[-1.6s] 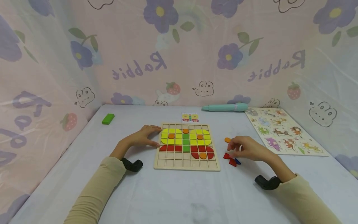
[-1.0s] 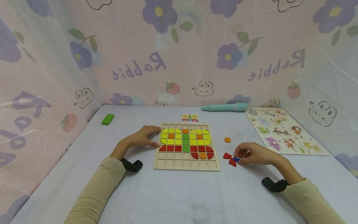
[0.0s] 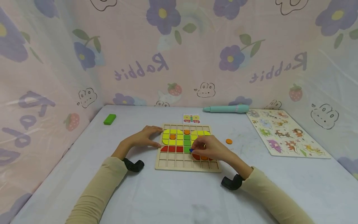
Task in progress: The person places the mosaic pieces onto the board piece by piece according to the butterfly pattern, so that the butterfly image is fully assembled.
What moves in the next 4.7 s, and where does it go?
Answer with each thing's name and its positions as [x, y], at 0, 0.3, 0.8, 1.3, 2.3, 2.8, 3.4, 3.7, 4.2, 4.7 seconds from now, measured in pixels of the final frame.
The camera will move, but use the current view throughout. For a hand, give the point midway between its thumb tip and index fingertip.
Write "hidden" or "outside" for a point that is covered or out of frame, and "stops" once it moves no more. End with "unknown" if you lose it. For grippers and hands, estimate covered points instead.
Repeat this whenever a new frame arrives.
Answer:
red quarter-circle mosaic piece: hidden hidden hidden hidden [228, 156] [203, 149] [180, 155] stops
right hand: [195, 153] [189, 154] [188, 157] [192, 151] [230, 158] [204, 151] [180, 157] [180, 156] [181, 157] [215, 136]

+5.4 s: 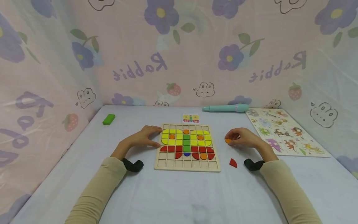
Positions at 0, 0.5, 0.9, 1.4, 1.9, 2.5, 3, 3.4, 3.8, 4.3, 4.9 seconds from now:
orange round mosaic piece: [228, 141] [203, 137] [177, 151] [172, 154] stops
right hand: [229, 142] [204, 139] [177, 152] [171, 156] [170, 156] [170, 157] [188, 144] [218, 150] [233, 162] [234, 166] [235, 165]

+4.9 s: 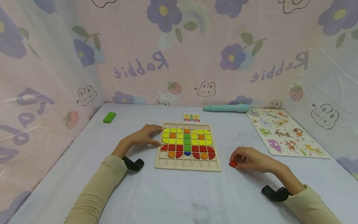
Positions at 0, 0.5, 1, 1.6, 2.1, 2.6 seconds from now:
red quarter-circle mosaic piece: [233, 164] [211, 151] [171, 146] [164, 151] stops
right hand: [235, 165] [211, 153] [173, 148] [164, 153] stops

